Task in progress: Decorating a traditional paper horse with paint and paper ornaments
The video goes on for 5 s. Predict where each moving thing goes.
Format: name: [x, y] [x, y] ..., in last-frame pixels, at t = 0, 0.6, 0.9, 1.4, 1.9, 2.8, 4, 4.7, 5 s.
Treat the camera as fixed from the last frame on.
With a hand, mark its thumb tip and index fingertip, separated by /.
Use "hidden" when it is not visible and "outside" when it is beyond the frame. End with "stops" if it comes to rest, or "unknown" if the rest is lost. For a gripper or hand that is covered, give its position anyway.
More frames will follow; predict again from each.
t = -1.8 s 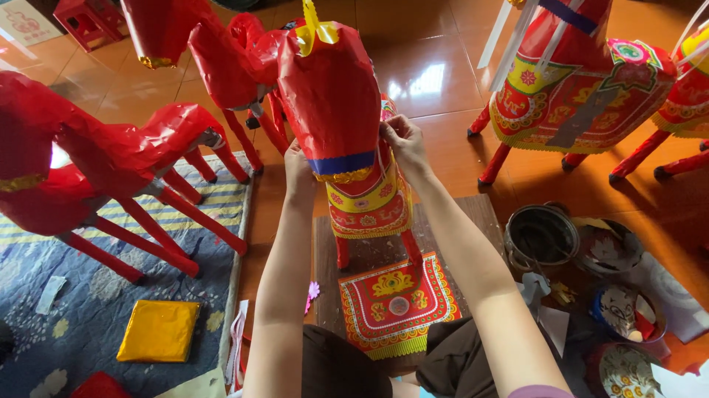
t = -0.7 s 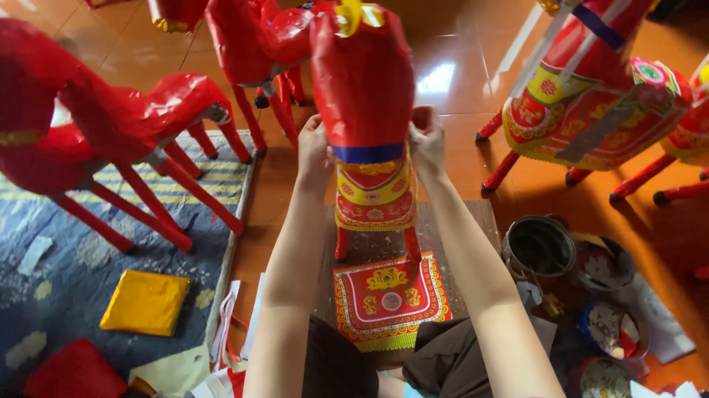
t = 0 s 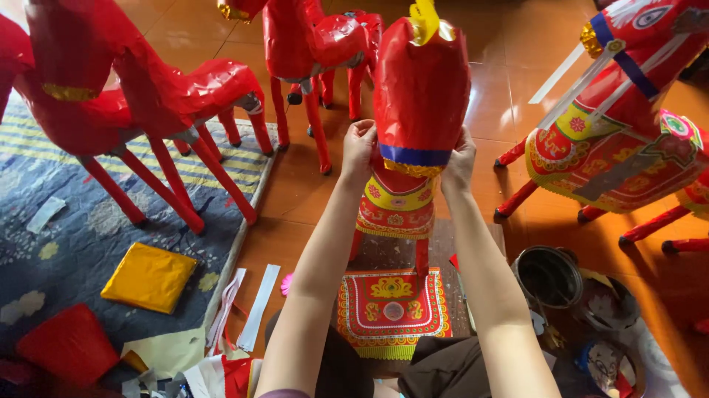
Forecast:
white fringed paper tassel: [259, 306] [259, 306] [259, 306] [259, 306] [259, 306] [249, 306] [320, 305] [390, 344] [407, 365]
white fringed paper tassel: hidden hidden hidden hidden hidden [261, 311] [334, 295] [384, 330] [403, 352]
left hand: [379, 120]/[374, 122] [373, 141]/[383, 127] [379, 141]/[393, 128] [271, 235]/[271, 229] [265, 301]/[266, 302] [272, 272]/[275, 275] [334, 287]/[330, 283] [238, 320]/[241, 315] [263, 287]/[246, 271]
right hand: [434, 134]/[441, 134] [456, 151]/[451, 127] [452, 151]/[450, 129] [482, 284]/[481, 277] [486, 343]/[486, 341] [486, 341]/[486, 337] [358, 305]/[361, 290] [392, 319]/[388, 310] [401, 325]/[400, 318]

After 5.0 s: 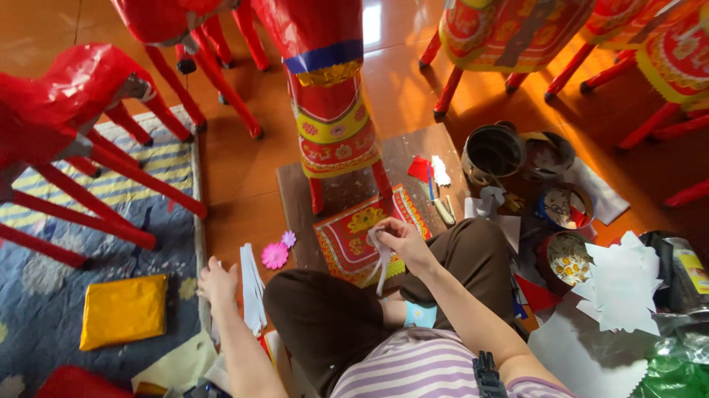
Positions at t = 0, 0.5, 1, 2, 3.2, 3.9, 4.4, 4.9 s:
white fringed paper tassel: [382, 256] [378, 252] [386, 248] [382, 244] [378, 241] [354, 251] [354, 251] [305, 189]
white fringed paper tassel: [382, 256] [378, 252] [386, 248] [474, 186] [433, 172] [368, 204] [366, 221] [396, 182]
right hand: [373, 234]/[370, 229] [372, 235]/[368, 230] [376, 232]/[370, 229] [476, 164]/[481, 158] [436, 164]/[431, 155] [380, 214]/[368, 218] [378, 217]/[367, 219] [393, 151]/[390, 146]

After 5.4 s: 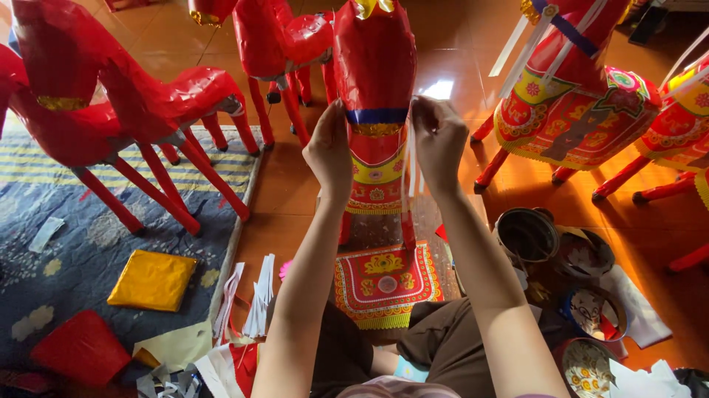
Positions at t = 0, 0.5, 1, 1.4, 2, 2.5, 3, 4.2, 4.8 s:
white fringed paper tassel: [345, 138] [348, 151] [351, 164] [351, 166] [355, 166] [355, 165] [349, 180] stops
white fringed paper tassel: [414, 149] [395, 160] [393, 161] [394, 158] [399, 160] stops
left hand: [339, 116]/[334, 101] [340, 128]/[332, 101] [330, 136]/[327, 103] [342, 133]/[334, 102] [344, 135]/[338, 105] [344, 139]/[339, 110] [319, 218]/[321, 204] [318, 284]/[323, 277] [317, 285]/[321, 278]
right hand: [417, 106]/[414, 99] [413, 115]/[406, 99] [420, 116]/[418, 102] [418, 125]/[406, 101] [418, 131]/[406, 107] [422, 131]/[409, 110] [491, 235]/[495, 225] [582, 362]/[587, 354] [589, 376]/[588, 377]

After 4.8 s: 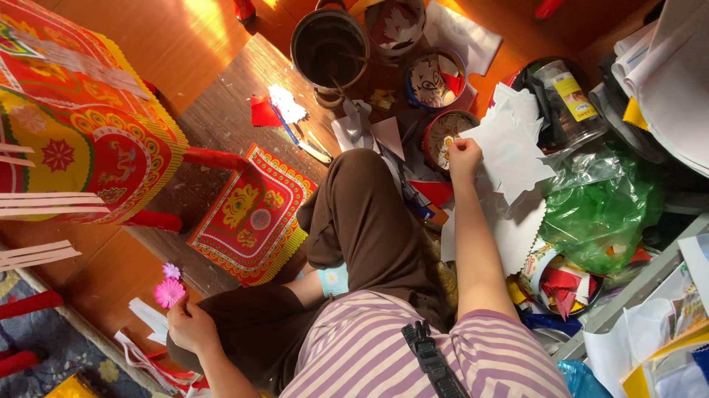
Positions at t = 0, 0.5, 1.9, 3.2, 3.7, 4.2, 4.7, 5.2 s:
small yellow and white paper ornament: [449, 143] [389, 159] [241, 278] [171, 313] [170, 314] [168, 314] [167, 315] [154, 306]
small yellow and white paper ornament: [449, 143] [389, 159] [241, 278] [272, 160] [296, 56] [299, 66] [277, 87] [165, 299]
left hand: [188, 304]/[186, 294] [207, 283]/[207, 275] [239, 282]/[234, 280] [173, 318]/[171, 314] [173, 310]/[174, 306] [176, 306]/[176, 302] [167, 320]/[164, 313] [157, 310]/[149, 303]
right hand: [453, 145]/[453, 147] [393, 163]/[395, 161] [250, 275]/[254, 276] [271, 179]/[270, 173] [299, 49]/[298, 51] [301, 61]/[299, 61] [283, 92]/[275, 86] [177, 295]/[163, 298]

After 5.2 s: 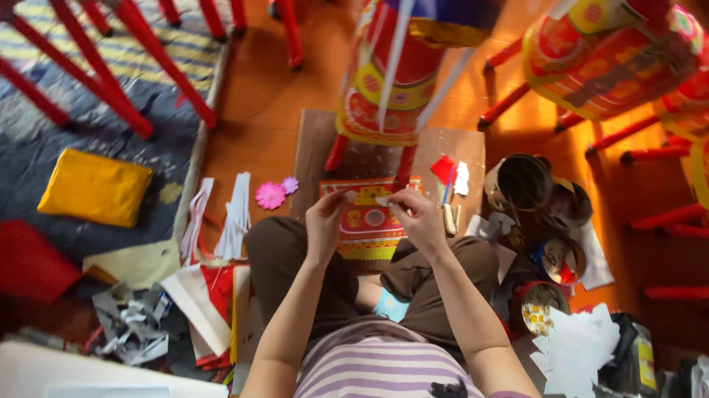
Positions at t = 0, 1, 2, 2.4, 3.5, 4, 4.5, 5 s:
small yellow and white paper ornament: [350, 196] [347, 201] outside outside [434, 2] [434, 1] hidden hidden
small yellow and white paper ornament: [383, 200] [352, 201] [439, 231] [446, 196] [522, 17] [515, 16] hidden hidden
small white paper cutout: hidden hidden hidden hidden hidden hidden [527, 55] [486, 226]
left hand: [350, 199]/[349, 191] [348, 204]/[347, 196] outside [400, 12]/outside [415, 36]/outside [415, 38]/outside [392, 50]/outside [329, 206]/[329, 198]
right hand: [389, 206]/[385, 199] [362, 201]/[353, 197] [442, 231]/[435, 228] [448, 203]/[441, 198] [530, 21]/outside [518, 10]/outside [528, 53]/[528, 36] [490, 234]/[488, 229]

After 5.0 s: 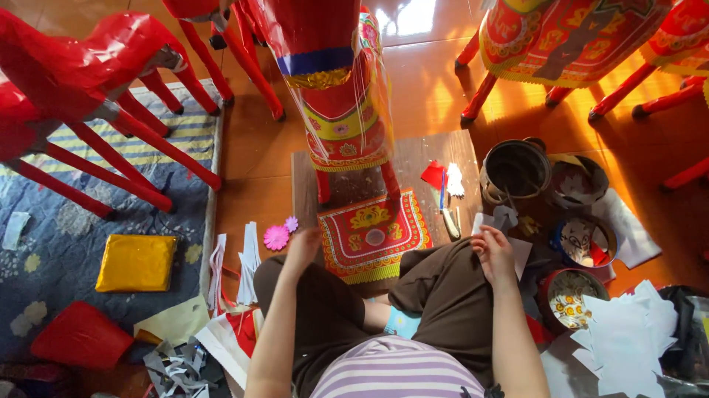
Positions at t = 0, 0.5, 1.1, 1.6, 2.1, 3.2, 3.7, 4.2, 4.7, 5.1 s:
white fringed paper tassel: [311, 124] [311, 124] [311, 124] [312, 125] [295, 70] [302, 58] [307, 121] stops
left hand: [322, 236]/[322, 229] [356, 183]/[350, 149] [361, 197]/[365, 179] [299, 95]/[294, 105] [309, 82]/[301, 95] [305, 79]/[303, 88] [355, 232]/[357, 228] [401, 298]/[401, 299] [399, 292]/[393, 296] [393, 292]/[391, 291]
right hand: [485, 230]/[483, 225] [478, 229]/[476, 224] [471, 229]/[474, 222] [480, 228]/[478, 223] [479, 224]/[478, 220] [477, 219]/[473, 216] [488, 221]/[489, 223] [537, 273]/[535, 276] [499, 237]/[499, 234] [445, 195]/[450, 191]

